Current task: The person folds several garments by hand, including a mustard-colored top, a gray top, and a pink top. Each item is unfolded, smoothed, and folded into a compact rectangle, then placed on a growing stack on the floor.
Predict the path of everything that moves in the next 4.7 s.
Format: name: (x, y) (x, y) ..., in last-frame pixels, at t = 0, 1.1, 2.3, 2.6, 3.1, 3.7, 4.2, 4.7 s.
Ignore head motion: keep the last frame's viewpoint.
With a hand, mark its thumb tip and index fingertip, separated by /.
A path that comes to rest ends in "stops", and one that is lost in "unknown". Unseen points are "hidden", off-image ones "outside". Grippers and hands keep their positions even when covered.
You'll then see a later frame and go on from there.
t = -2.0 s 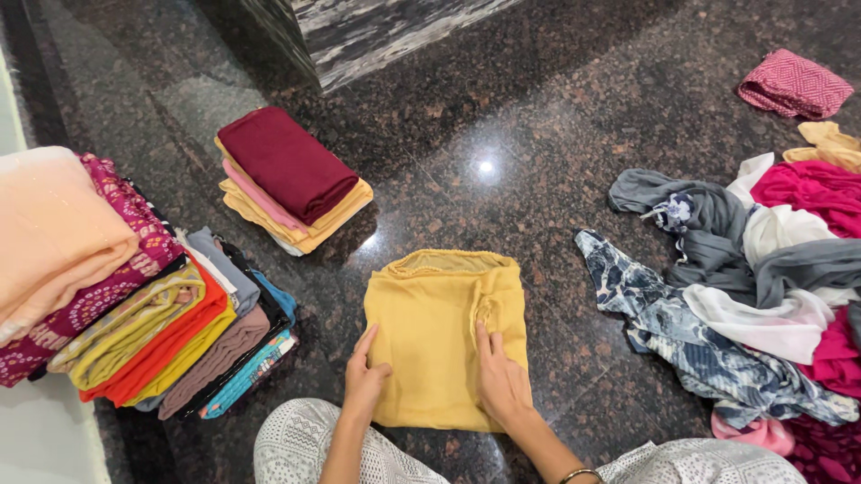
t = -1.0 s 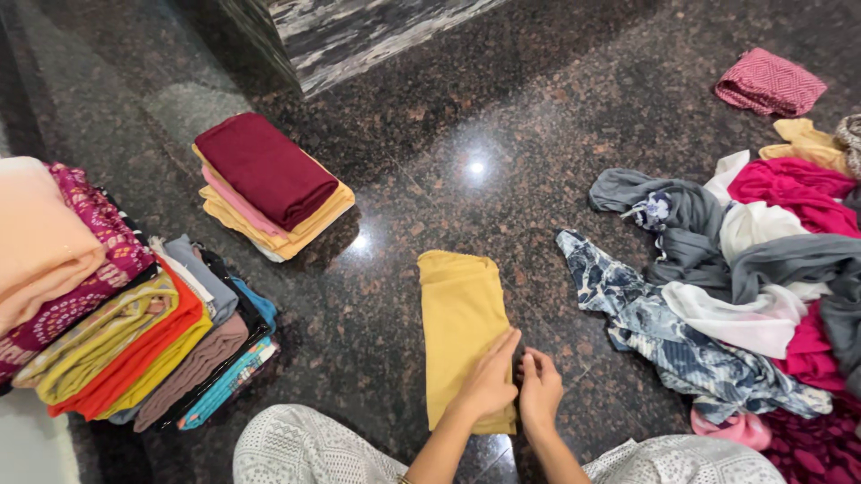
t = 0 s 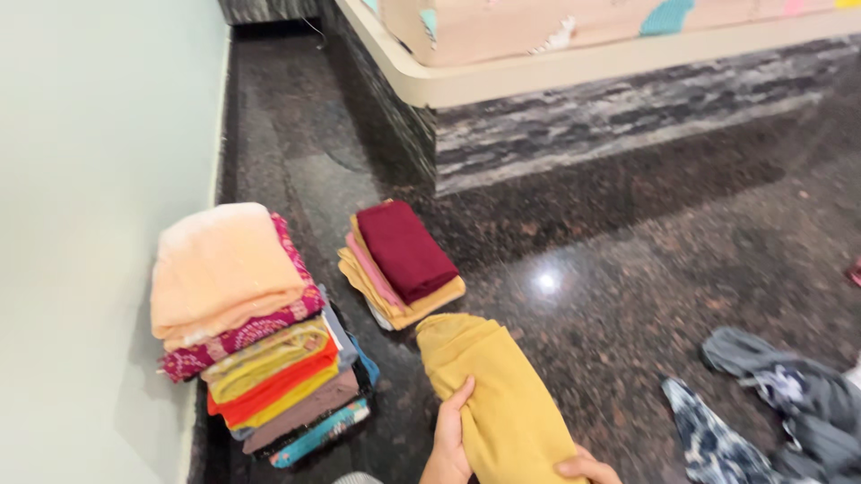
mustard yellow garment: (500, 403) (408, 239) (393, 244) stops
sheer gray garment: (800, 403) (800, 403) (800, 403) (800, 403) (800, 403) outside (596, 413) (634, 339)
left hand: (471, 377)/(493, 371) (415, 275)/(400, 253) (451, 310)/(440, 279) outside/(645, 447) outside outside (495, 399)/(522, 359) (405, 377)/(411, 341)
right hand: (557, 465)/(532, 433) (452, 254)/(462, 242) (527, 368)/(532, 348) outside outside outside outside (817, 481)/(847, 458)

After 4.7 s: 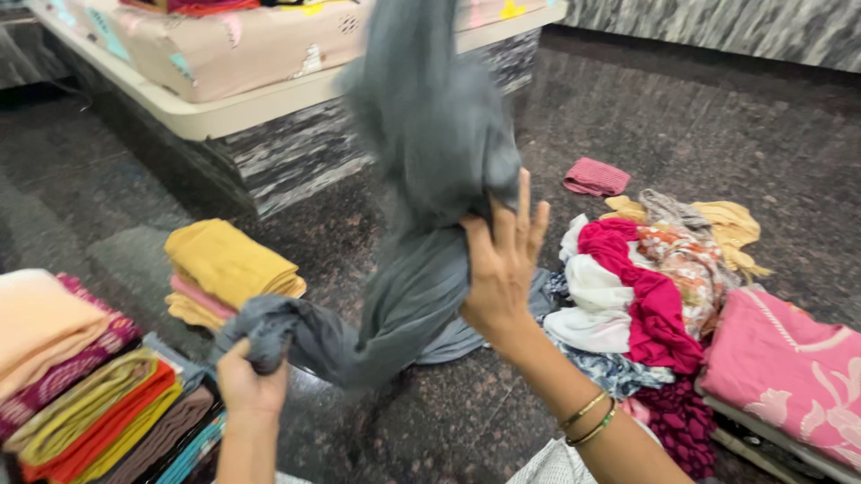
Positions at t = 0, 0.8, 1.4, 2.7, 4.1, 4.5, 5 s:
sheer gray garment: (424, 249) (440, 398) (463, 395) (399, 387) (417, 373) (395, 378) (426, 412)
left hand: (254, 334)/(251, 307) (258, 354)/(341, 317) (330, 317)/(376, 309) (260, 269)/(269, 267) (298, 295)/(307, 304) (210, 270)/(221, 268) (439, 301)/(446, 301)
right hand: (461, 254)/(467, 236) (425, 326)/(400, 334) (415, 333)/(417, 324) (517, 299)/(520, 294) (578, 216)/(575, 213) (550, 229)/(544, 228) (453, 309)/(439, 290)

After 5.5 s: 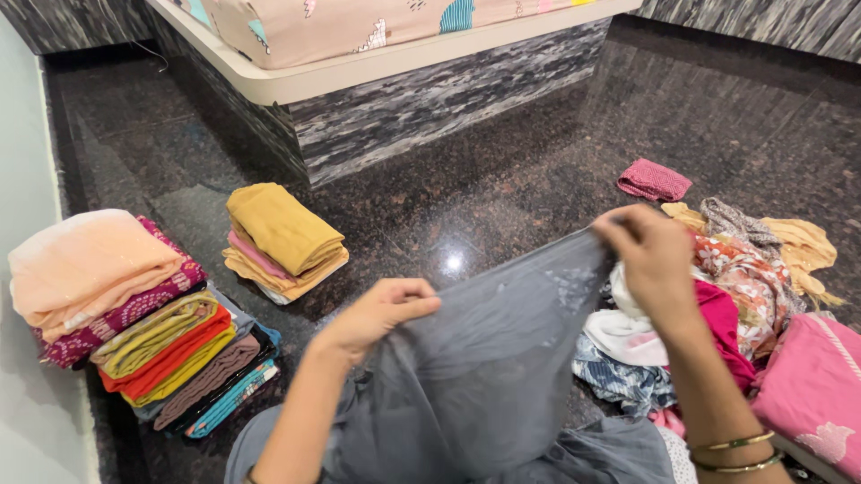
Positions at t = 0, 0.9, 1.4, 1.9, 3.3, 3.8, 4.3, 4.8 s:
sheer gray garment: (471, 383) (488, 411) (523, 418) (522, 417) (489, 427) (459, 417) (475, 425) (479, 401)
left hand: (439, 305)/(437, 313) (499, 304)/(499, 289) (509, 335)/(511, 327) (477, 347)/(479, 327) (462, 329)/(463, 344) (364, 310)/(362, 300) (488, 319)/(478, 311) (421, 303)/(418, 318)
right hand: (598, 227)/(596, 222) (511, 309)/(503, 309) (558, 264)/(561, 259) (573, 259)/(580, 254) (574, 302)/(572, 309) (566, 291)/(601, 309) (464, 346)/(455, 336) (585, 281)/(584, 280)

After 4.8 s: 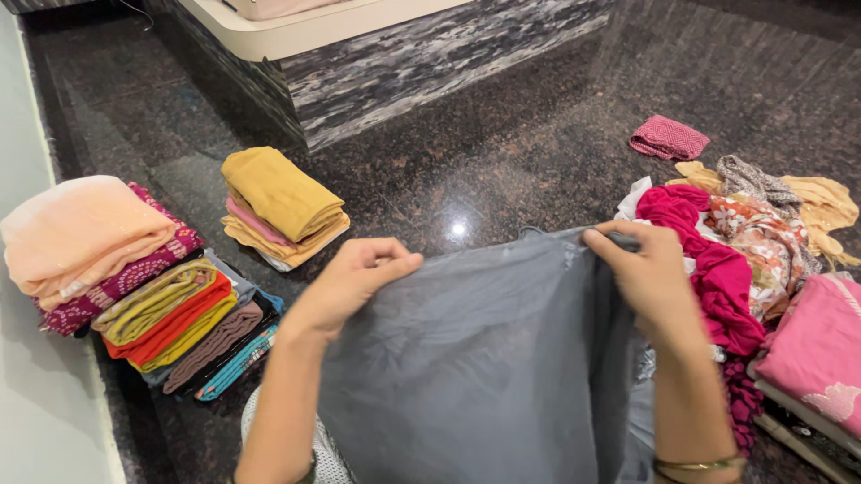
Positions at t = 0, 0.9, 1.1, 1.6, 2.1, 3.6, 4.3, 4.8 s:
sheer gray garment: (478, 363) (490, 372) (499, 386) (510, 347) (490, 324) (504, 392) (488, 364) (484, 351)
left hand: (416, 265)/(413, 280) (450, 265)/(449, 271) (511, 277)/(511, 270) (362, 237)/(355, 224) (290, 188)/(262, 130) (547, 280)/(552, 274) (440, 259)/(430, 265) (384, 234)/(366, 237)
right hand: (589, 240)/(588, 240) (571, 256)/(588, 259) (514, 293)/(501, 271) (617, 235)/(617, 229) (655, 211)/(652, 210) (565, 244)/(547, 261) (612, 244)/(625, 270) (693, 261)/(691, 250)

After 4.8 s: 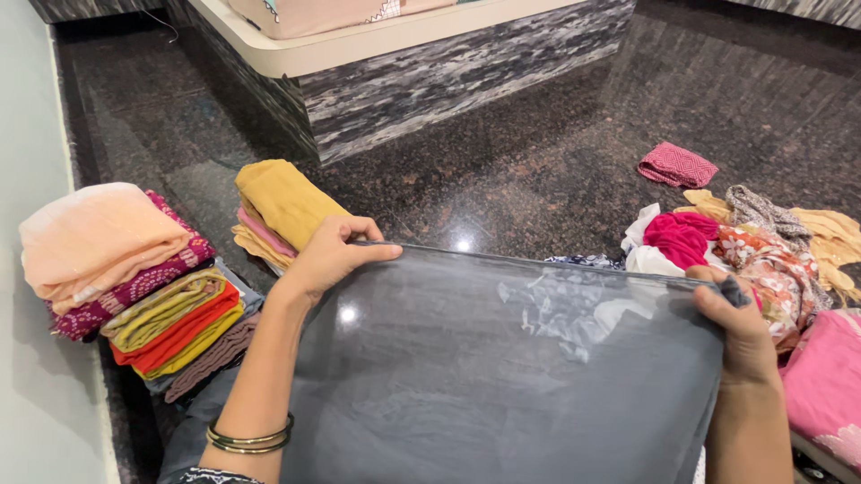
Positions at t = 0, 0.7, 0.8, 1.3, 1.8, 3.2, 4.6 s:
sheer gray garment: (491, 376) (492, 393) (495, 395) (499, 385) (517, 364) (508, 368) (439, 353)
left hand: (396, 255)/(379, 256) (508, 249)/(503, 243) (539, 270)/(536, 262) (485, 257)/(492, 242) (394, 247)/(390, 254) (447, 262)/(435, 266) (319, 244)/(293, 241)
right hand: (704, 294)/(702, 282) (580, 267)/(598, 263) (558, 287)/(555, 257) (565, 272)/(566, 278) (728, 251)/(736, 265) (640, 259)/(645, 269) (516, 296)/(520, 284)

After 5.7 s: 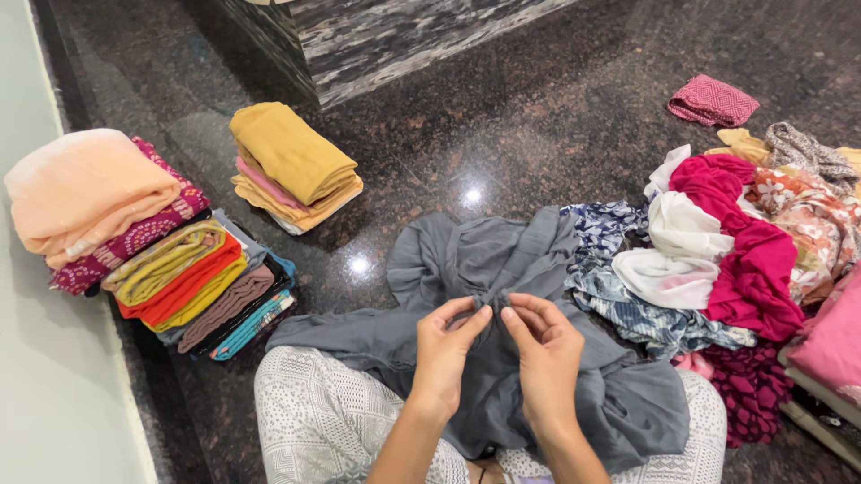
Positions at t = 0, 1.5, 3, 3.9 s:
sheer gray garment: (498, 336) (440, 359) (492, 325) (469, 341)
left hand: (488, 311)/(486, 302) (360, 283)/(372, 273) (347, 213)/(348, 201) (325, 243)/(314, 227)
right hand: (506, 314)/(511, 298) (395, 326)/(393, 298) (545, 291)/(550, 267) (468, 266)/(469, 268)

